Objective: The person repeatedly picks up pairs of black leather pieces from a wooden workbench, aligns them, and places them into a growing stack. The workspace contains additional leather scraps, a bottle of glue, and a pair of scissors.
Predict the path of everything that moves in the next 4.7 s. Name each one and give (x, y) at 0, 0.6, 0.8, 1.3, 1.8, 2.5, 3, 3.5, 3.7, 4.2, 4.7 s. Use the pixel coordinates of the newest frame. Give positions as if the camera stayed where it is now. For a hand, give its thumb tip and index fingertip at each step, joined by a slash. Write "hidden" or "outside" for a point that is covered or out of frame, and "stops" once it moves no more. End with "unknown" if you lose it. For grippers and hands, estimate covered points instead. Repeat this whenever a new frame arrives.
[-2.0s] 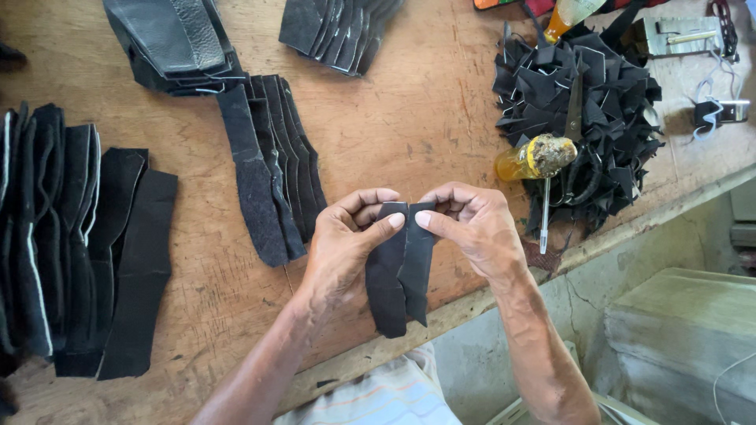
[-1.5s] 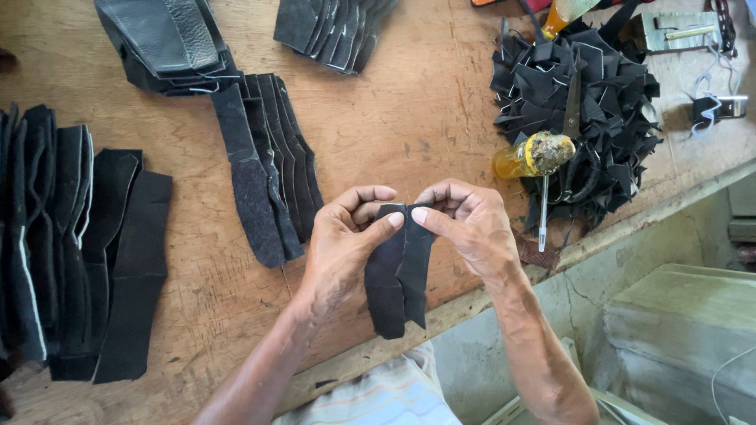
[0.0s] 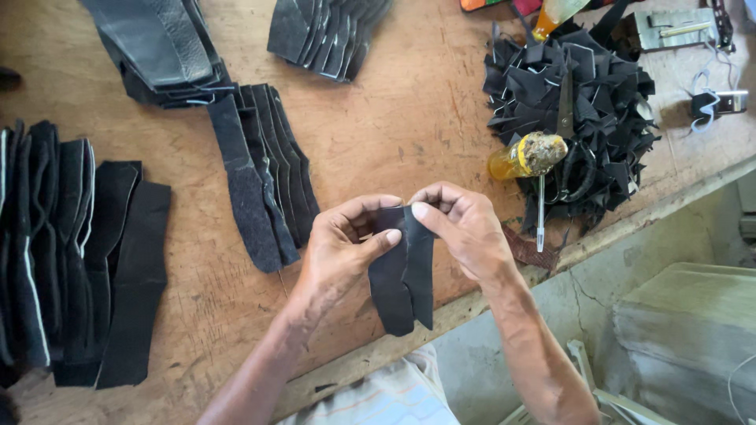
joined pair of black leather pieces: (402, 268) (396, 271) (399, 267) (397, 235) (424, 226) (412, 241) stops
left hand: (399, 236)/(398, 205) (394, 234)/(388, 208) (397, 232)/(391, 209) (383, 227)/(378, 204) (411, 257)/(406, 216) (401, 237)/(403, 218) (395, 233)/(394, 214) (396, 230)/(389, 209) (397, 234)/(394, 212) (401, 231)/(402, 207) (401, 232)/(402, 204)
right hand: (417, 212)/(411, 204) (407, 235)/(404, 224) (410, 229)/(403, 217) (424, 278)/(419, 223) (439, 230)/(442, 196) (421, 238)/(416, 217) (420, 238)/(416, 213) (417, 234)/(415, 209) (415, 235)/(413, 211) (418, 238)/(416, 225) (419, 237)/(415, 226)

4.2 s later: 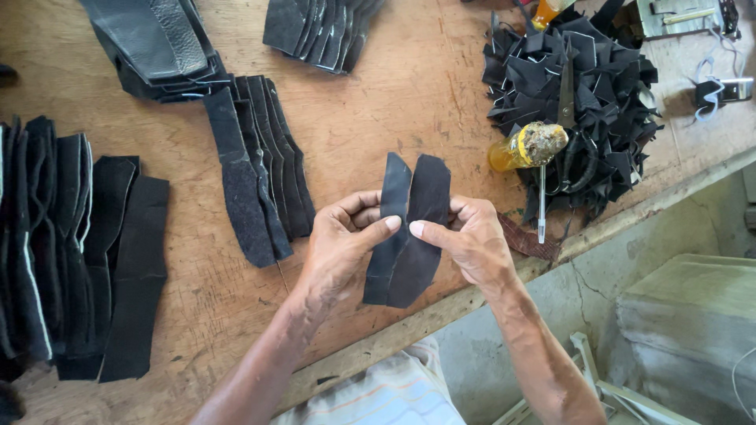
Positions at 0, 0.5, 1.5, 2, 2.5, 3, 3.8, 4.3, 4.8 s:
joined pair of black leather pieces: (406, 231) (407, 233) (409, 231) (407, 241) (411, 248) (410, 253) (408, 250) (404, 242) (401, 241)
left hand: (399, 222)/(400, 198) (399, 223)/(400, 195) (398, 223)/(399, 192) (401, 228)/(402, 200) (395, 218)/(395, 202) (390, 217)/(391, 188) (391, 221)/(388, 196) (389, 214)/(386, 192) (388, 212)/(382, 186)
right hand: (417, 229)/(414, 216) (417, 228)/(414, 217) (417, 222)/(409, 215) (411, 229)/(411, 226) (415, 231)/(409, 202) (413, 237)/(404, 210) (415, 229)/(408, 205) (413, 222)/(407, 198) (408, 220)/(402, 201)

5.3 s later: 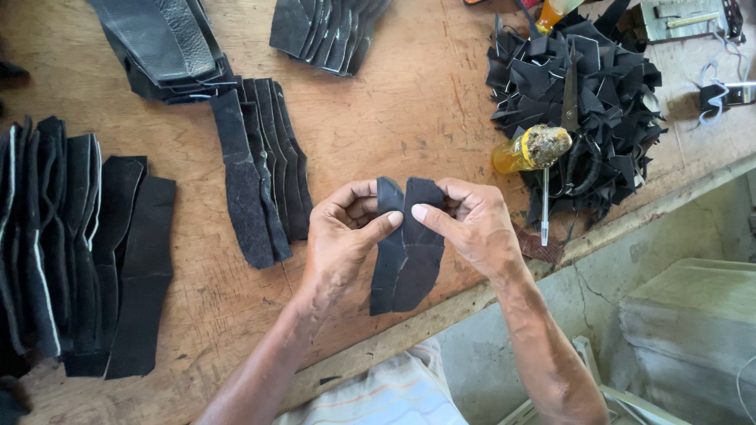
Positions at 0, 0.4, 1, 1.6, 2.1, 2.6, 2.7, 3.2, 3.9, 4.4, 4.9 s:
joined pair of black leather pieces: (406, 246) (405, 248) (405, 250) (405, 253) (405, 255) (405, 255) (404, 255) (408, 259) (405, 262) (408, 270) (415, 266)
left hand: (398, 217)/(391, 190) (396, 217)/(390, 188) (392, 213)/(386, 181) (387, 207)/(382, 174) (387, 208)/(379, 172) (386, 207)/(379, 173) (385, 208)/(380, 172) (388, 209)/(380, 174) (387, 210)/(379, 174) (388, 215)/(383, 178) (387, 207)/(386, 168)
right hand: (419, 212)/(416, 195) (417, 215)/(413, 203) (414, 213)/(410, 202) (412, 211)/(413, 196) (411, 213)/(410, 196) (411, 210)/(409, 202) (410, 211)/(407, 201) (410, 213)/(407, 203) (408, 211)/(402, 208) (406, 219)/(405, 219) (427, 209)/(416, 213)

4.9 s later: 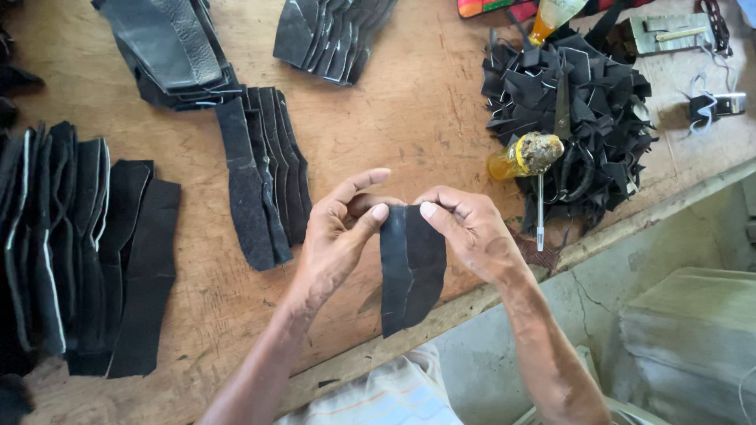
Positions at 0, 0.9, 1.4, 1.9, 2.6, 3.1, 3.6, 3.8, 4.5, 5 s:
joined pair of black leather pieces: (412, 266) (406, 272) (407, 277) (408, 262) (394, 236) (411, 211) (391, 269) (382, 219) (372, 234) (381, 233)
left hand: (385, 208)/(385, 171) (395, 215)/(399, 210) (397, 218)/(394, 212) (397, 211)/(400, 209) (399, 212)/(401, 198) (416, 241)/(411, 213) (376, 282)/(378, 237) (326, 244)/(339, 185) (354, 228)/(355, 199) (362, 236)/(365, 202)
right hand: (424, 210)/(414, 215) (413, 214)/(408, 215) (407, 216)/(409, 212) (421, 219)/(416, 216) (417, 228)/(413, 217) (433, 206)/(432, 191) (399, 268)/(392, 228) (399, 237)/(392, 215) (382, 236)/(376, 223) (383, 236)/(371, 207)

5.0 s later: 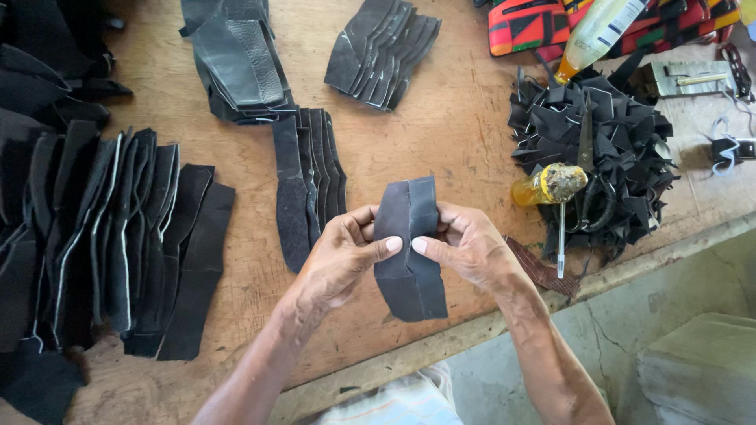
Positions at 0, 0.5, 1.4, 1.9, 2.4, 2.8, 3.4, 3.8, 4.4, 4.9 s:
joined pair of black leather pieces: (409, 248) (403, 254) (381, 225) (226, 7) (229, 21) stops
stack of narrow black leather strips: (308, 183) (308, 183) (308, 183) (308, 183) (306, 177) (331, 178) (345, 176) (330, 165) (351, 184) (351, 184)
narrow black leather strip: hidden hidden hidden hidden hidden (352, 179) (368, 180) (440, 165) (429, 207) (429, 207)
wide black leather piece: hidden hidden hidden hidden hidden hidden hidden hidden (460, 22) (476, 26)
left hand: (401, 244)/(404, 215) (402, 242)/(401, 224) (340, 195)/(333, 170) (256, 159)/(252, 150) (322, 208)/(285, 139) (345, 198)/(328, 152) (345, 214)/(354, 159) (356, 196)/(348, 132) (431, 69)/(418, 9) (444, 59)/(450, 31)
right hand: (419, 247)/(408, 219) (414, 244)/(415, 225) (396, 240)/(397, 203) outside (349, 140)/(353, 130) (356, 193)/(360, 173) (383, 200)/(385, 180) (467, 209)/(467, 197) (431, 56)/(445, 50) (469, 24)/(454, 35)

